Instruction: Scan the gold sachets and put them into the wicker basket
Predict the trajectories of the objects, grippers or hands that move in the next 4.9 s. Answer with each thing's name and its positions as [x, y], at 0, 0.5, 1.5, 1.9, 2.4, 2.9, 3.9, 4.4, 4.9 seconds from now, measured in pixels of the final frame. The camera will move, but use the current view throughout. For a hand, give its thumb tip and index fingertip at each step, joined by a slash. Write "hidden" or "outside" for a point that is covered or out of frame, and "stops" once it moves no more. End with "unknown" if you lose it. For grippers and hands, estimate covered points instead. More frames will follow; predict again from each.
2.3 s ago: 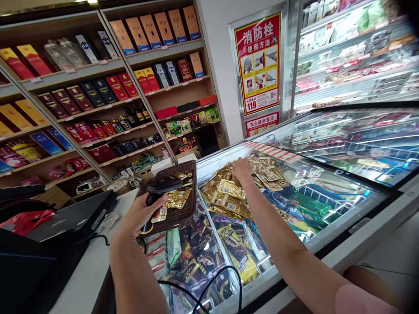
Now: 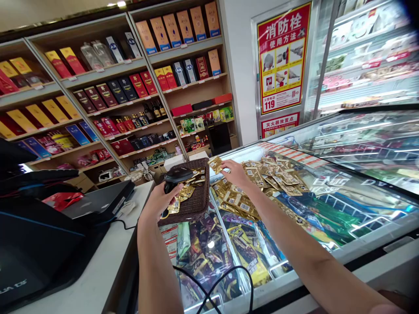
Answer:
black barcode scanner: [177, 176] [170, 177] [154, 183] [158, 182] [178, 178] [180, 176] [172, 180] [152, 188] [154, 185]
gold sachet: [217, 166] [246, 171] hidden hidden hidden hidden hidden hidden hidden
gold sachet: hidden hidden [172, 201] [192, 189] [214, 173] [216, 173] hidden hidden hidden
gold sachet: hidden hidden hidden hidden hidden hidden hidden [172, 204] [187, 191]
left hand: [186, 184]/[177, 193] [179, 185]/[170, 194] [163, 189]/[157, 198] [169, 187]/[161, 197] [186, 187]/[178, 193] [188, 187]/[178, 195] [180, 190]/[171, 198] [161, 192]/[155, 201] [165, 190]/[158, 198]
right hand: [222, 171]/[220, 170] [253, 167]/[251, 168] [172, 208]/[174, 197] [191, 186]/[195, 184] [218, 179]/[215, 173] [219, 177]/[219, 168] unknown

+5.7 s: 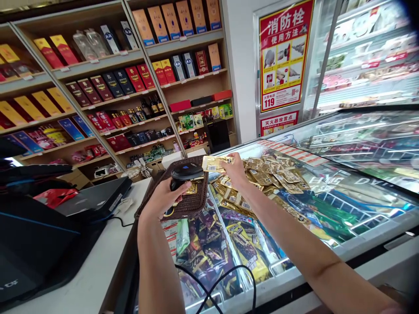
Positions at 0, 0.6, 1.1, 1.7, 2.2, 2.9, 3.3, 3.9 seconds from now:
black barcode scanner: [185, 173] [167, 174] [160, 175] [157, 175] [156, 176] [187, 180] [194, 179] [186, 180]
brown wicker basket: [178, 188] [178, 188] [179, 195] [179, 202] stops
gold sachet: [215, 164] [231, 177] hidden hidden hidden hidden hidden hidden
gold sachet: hidden hidden hidden [179, 184] [191, 174] [230, 166] [230, 171] [243, 174]
left hand: [195, 184]/[184, 192] [175, 184]/[167, 191] [170, 185]/[162, 194] [166, 186]/[158, 195] [164, 186]/[157, 195] [193, 194]/[183, 200] [199, 195]/[187, 200] [191, 196]/[183, 198]
right hand: [220, 163]/[226, 156] [228, 172]/[228, 167] [183, 229]/[190, 222] [178, 183]/[181, 178] [192, 177]/[193, 173] [228, 151]/[236, 160] [225, 157]/[233, 165] [244, 178]/[250, 173]

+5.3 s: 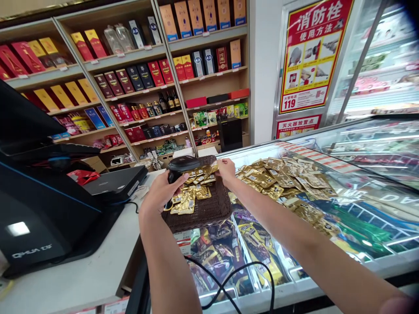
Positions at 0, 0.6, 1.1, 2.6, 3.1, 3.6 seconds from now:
black barcode scanner: [182, 165] [213, 170] [226, 176] [172, 166] [175, 166] [177, 163]
gold sachet: [211, 168] [245, 165] [245, 171] hidden hidden hidden
left hand: [192, 174]/[181, 182] [218, 185]/[208, 188] [229, 190]/[220, 190] [181, 174]/[173, 183] [183, 174]/[174, 183] [187, 174]/[177, 181]
right hand: [218, 162]/[216, 163] [244, 153]/[244, 156] [244, 158]/[245, 162] [201, 172]/[206, 171] [199, 172]/[204, 171] unknown

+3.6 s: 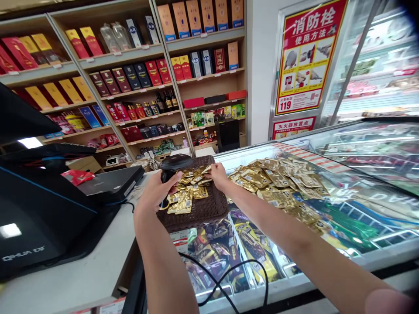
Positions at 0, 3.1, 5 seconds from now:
black barcode scanner: [175, 164] [176, 165] [195, 166]
left hand: [184, 174]/[175, 181] [185, 173]/[176, 181] [203, 178]/[190, 184]

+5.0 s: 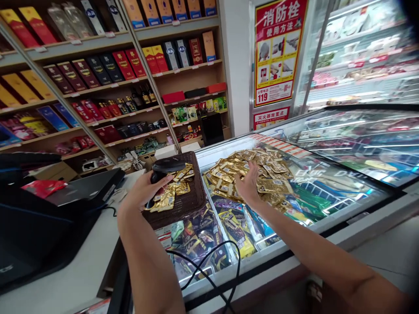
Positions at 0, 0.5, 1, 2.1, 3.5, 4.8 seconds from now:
black barcode scanner: [167, 167] [141, 169] [144, 169] [195, 171] [186, 169] [146, 166]
gold sachet: hidden [171, 182] [168, 180] [222, 177] [241, 169] hidden
left hand: [175, 178]/[165, 185] [152, 177]/[146, 185] [154, 177]/[147, 185] [198, 183]/[188, 187] [189, 184]/[180, 186] [155, 174]/[149, 183]
right hand: [236, 175]/[246, 163] [173, 185]/[172, 183] [162, 173]/[165, 171] [220, 181]/[222, 172] [245, 166]/[249, 163] unknown

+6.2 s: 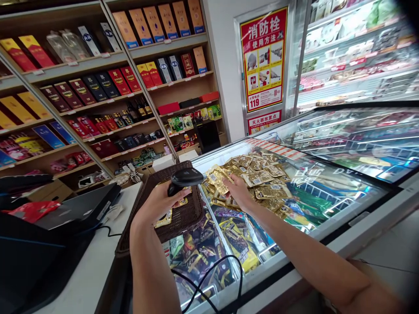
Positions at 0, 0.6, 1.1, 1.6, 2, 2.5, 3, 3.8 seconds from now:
black barcode scanner: [185, 178] [175, 179] [151, 187] [148, 185] [150, 181] [181, 175] [187, 176] [185, 175]
gold sachet: [219, 179] [245, 176] hidden hidden hidden hidden hidden hidden
gold sachet: hidden hidden hidden [176, 198] [179, 190] [214, 171] [214, 172] [224, 168]
left hand: [192, 192]/[182, 196] [183, 193]/[172, 196] [163, 195]/[153, 202] [157, 194]/[150, 201] [161, 190]/[152, 198] [188, 189]/[179, 194] [195, 189]/[186, 195] [193, 189]/[183, 195]
right hand: [222, 178]/[223, 180] [243, 174]/[246, 170] [198, 185]/[198, 183] [181, 199]/[180, 200] [188, 192]/[187, 189] [216, 191]/[213, 177] [215, 195]/[212, 179] [223, 184]/[220, 172]

